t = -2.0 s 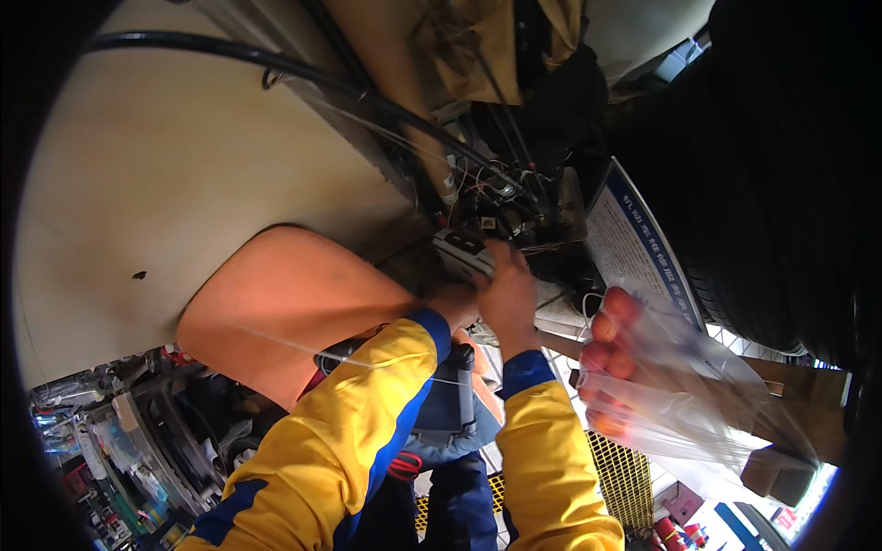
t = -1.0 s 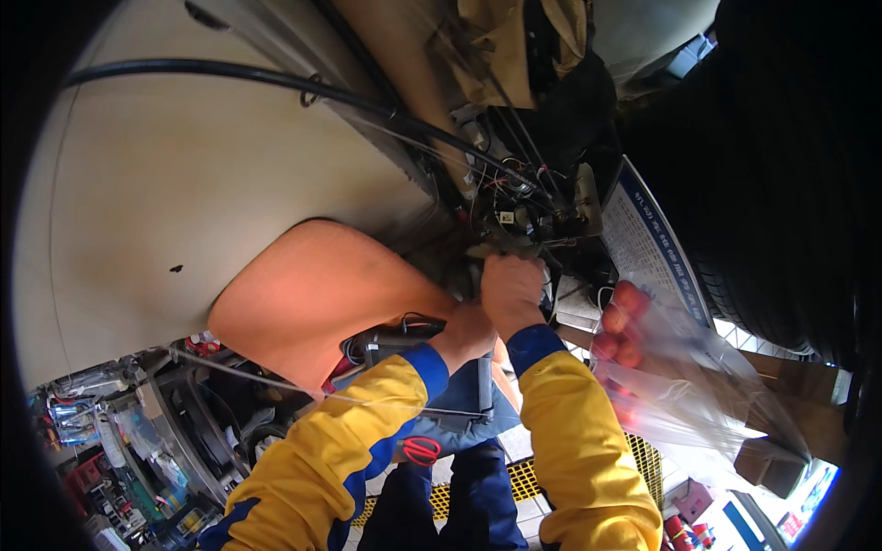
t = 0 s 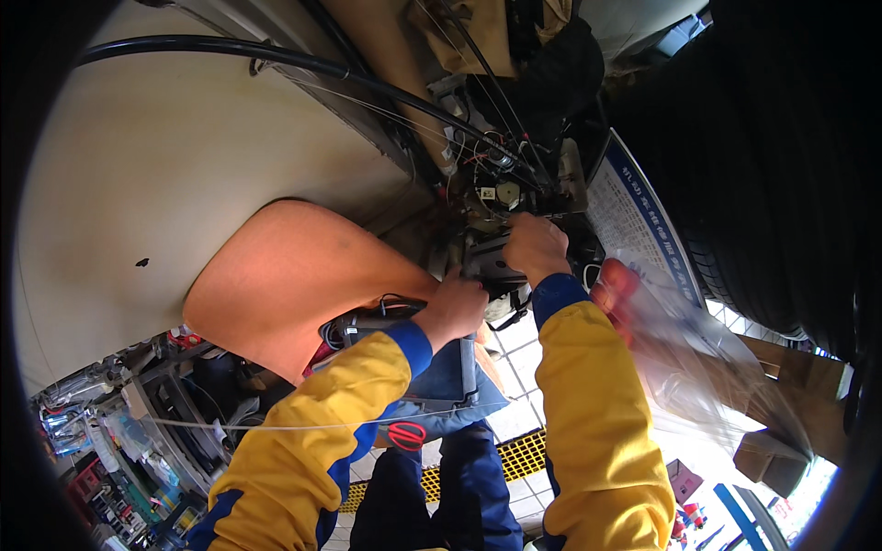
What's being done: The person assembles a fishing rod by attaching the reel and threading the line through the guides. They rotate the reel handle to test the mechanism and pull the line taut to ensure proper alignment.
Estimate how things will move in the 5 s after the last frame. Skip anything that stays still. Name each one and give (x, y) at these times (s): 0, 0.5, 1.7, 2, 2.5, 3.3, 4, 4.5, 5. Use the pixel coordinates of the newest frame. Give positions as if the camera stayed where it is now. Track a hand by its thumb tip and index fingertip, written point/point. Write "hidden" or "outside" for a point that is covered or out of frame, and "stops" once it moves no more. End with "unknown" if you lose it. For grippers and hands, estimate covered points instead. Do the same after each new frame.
black fishing rod with spinning reel: hidden hidden hidden hidden hidden hidden (436, 72) outside hidden
small grey and black case: (492, 258) (507, 226) (497, 269) (527, 279) (514, 243) hidden hidden hidden hidden
olive fabric pouch with black straps: (496, 299) (491, 282) (495, 255) (493, 270) (494, 257) (499, 259) (464, 320) (464, 320) hidden
left hand: (473, 306)/(471, 303) (477, 245)/(477, 241) (471, 226)/(466, 221) (470, 236)/(464, 230) (477, 230)/(467, 230) (480, 253)/(452, 235) (295, 509)/(291, 504) (324, 505)/(327, 502) (294, 492)/(302, 490)
right hand: (513, 243)/(514, 229) (524, 240)/(534, 223) (498, 289)/(521, 263) (525, 296)/(554, 280) (497, 270)/(502, 251) (496, 344)/(501, 333) (406, 118)/(455, 41) (578, 31)/(577, 25) unknown

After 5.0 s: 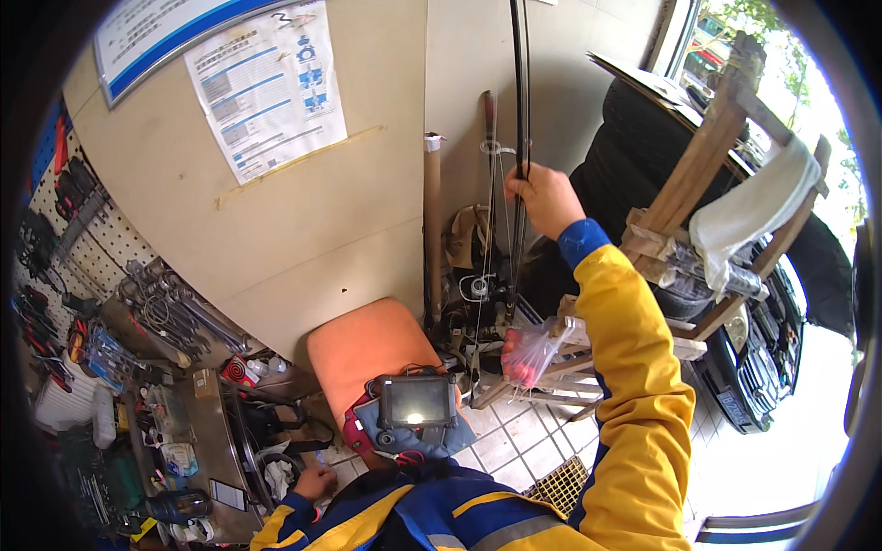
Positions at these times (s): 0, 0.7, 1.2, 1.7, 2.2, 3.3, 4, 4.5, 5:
black fishing rod with spinning reel: (520, 207) (558, 519) outside (499, 538) outside outside outside outside outside
left hand: (332, 475)/(336, 478) (385, 417)/(409, 362) outside outside outside outside outside outside outside

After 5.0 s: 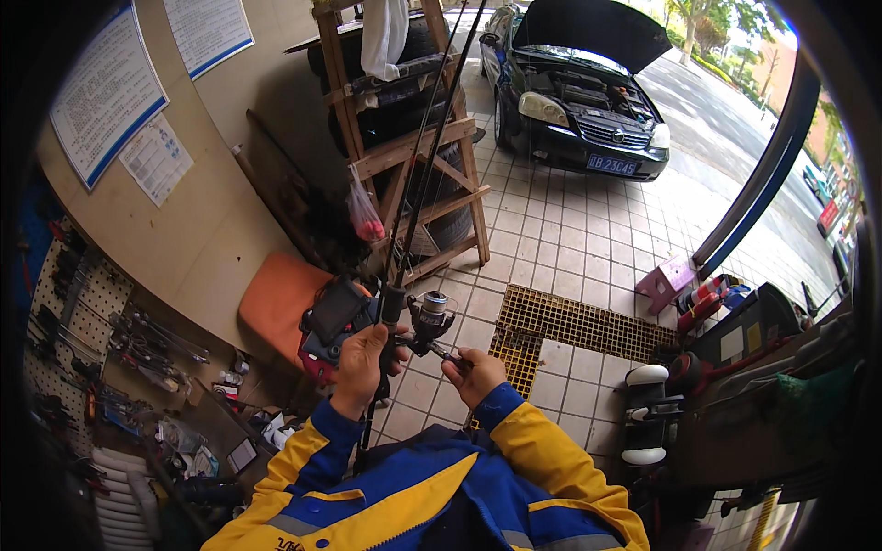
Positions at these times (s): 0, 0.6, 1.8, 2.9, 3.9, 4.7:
black fishing rod with spinning reel: (416, 207) (405, 199) (401, 173) (397, 164) (422, 213) (386, 198)
left hand: (381, 323)/(404, 331) (375, 315)/(402, 322) (375, 312)/(399, 311) (371, 317)/(375, 322) (384, 334)/(386, 317) (410, 262)/(408, 280)
right hand: (463, 349)/(459, 349) (459, 301)/(450, 296) (434, 336)/(426, 352) (432, 337)/(429, 353) (457, 325)/(449, 344) (448, 302)/(455, 321)

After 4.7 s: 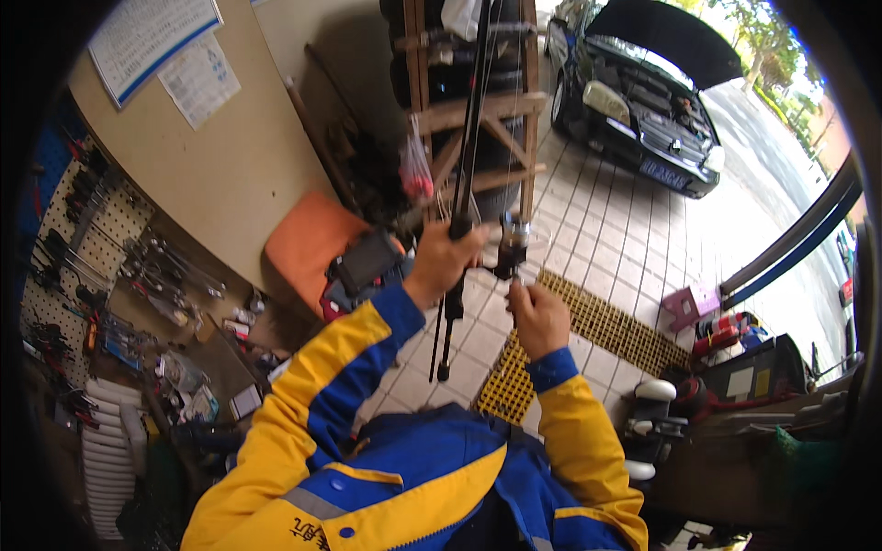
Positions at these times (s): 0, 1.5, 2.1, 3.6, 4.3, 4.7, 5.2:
black fishing rod with spinning reel: (469, 158) (437, 169) (431, 183) (465, 203) (427, 194) (484, 214) (507, 221)
left hand: (485, 232)/(478, 252) (440, 309)/(440, 317) (443, 309)/(437, 319) (458, 320)/(451, 330) (446, 304)/(442, 317) (468, 317)/(463, 325) (476, 333)/(464, 339)
right hand: (513, 282)/(512, 303) (473, 344)/(485, 339) (484, 355)/(500, 354) (494, 351)/(504, 354) (518, 336)/(525, 319) (497, 310)/(506, 282) (528, 260)/(516, 261)

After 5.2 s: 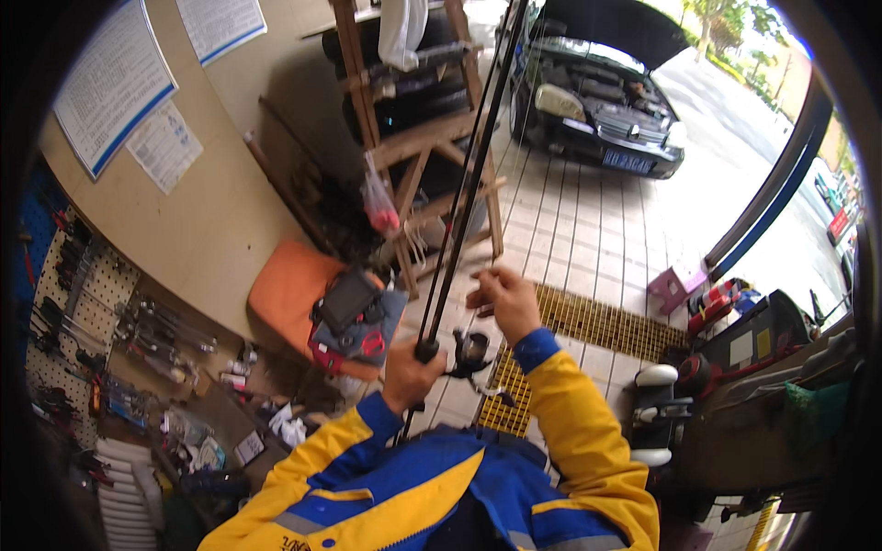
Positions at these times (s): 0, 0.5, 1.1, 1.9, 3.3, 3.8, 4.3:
black fishing rod with spinning reel: (455, 241) (453, 198) (442, 203) (412, 208) (423, 191) (400, 181) (406, 187)
left hand: (443, 353)/(433, 359) (439, 346)/(432, 356) (433, 338)/(429, 343) (422, 339)/(416, 347) stops
right hand: (482, 275)/(472, 278) (475, 306)/(464, 304) (457, 378)/(474, 376) (440, 387)/(455, 359) (447, 386)/(458, 367) (472, 360)/(494, 347) (453, 360)/(453, 362)

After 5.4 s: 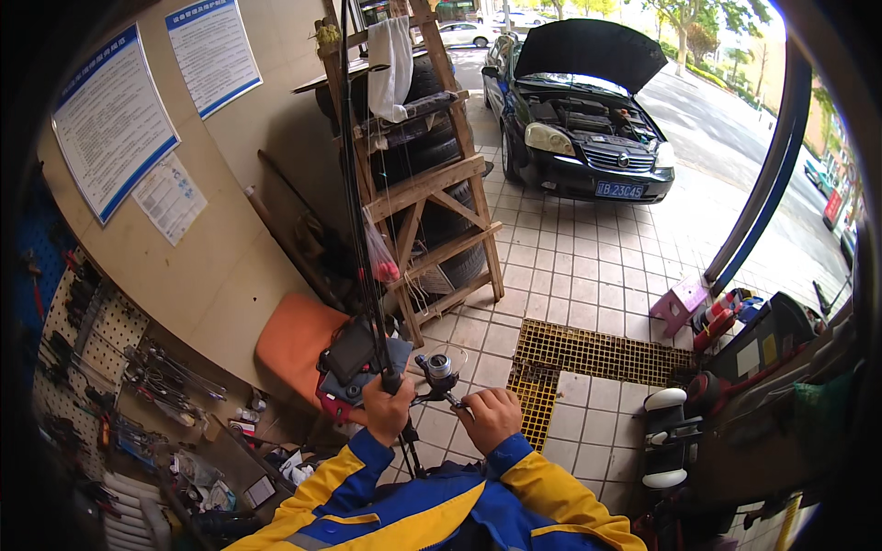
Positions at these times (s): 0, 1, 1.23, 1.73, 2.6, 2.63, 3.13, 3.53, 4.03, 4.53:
black fishing rod with spinning reel: (365, 269) (375, 283) (369, 274) (392, 245) (369, 264) (368, 264) (371, 254) (365, 264) (359, 266) (353, 275)
right hand: (456, 406)/(468, 397) (456, 424)/(461, 415) (479, 397)/(478, 401) (452, 417)/(467, 416) (476, 404)/(479, 395) (476, 405)/(481, 393) (437, 432)/(446, 425) (471, 393)/(479, 388) (463, 410)/(474, 409) (468, 397)/(475, 395)

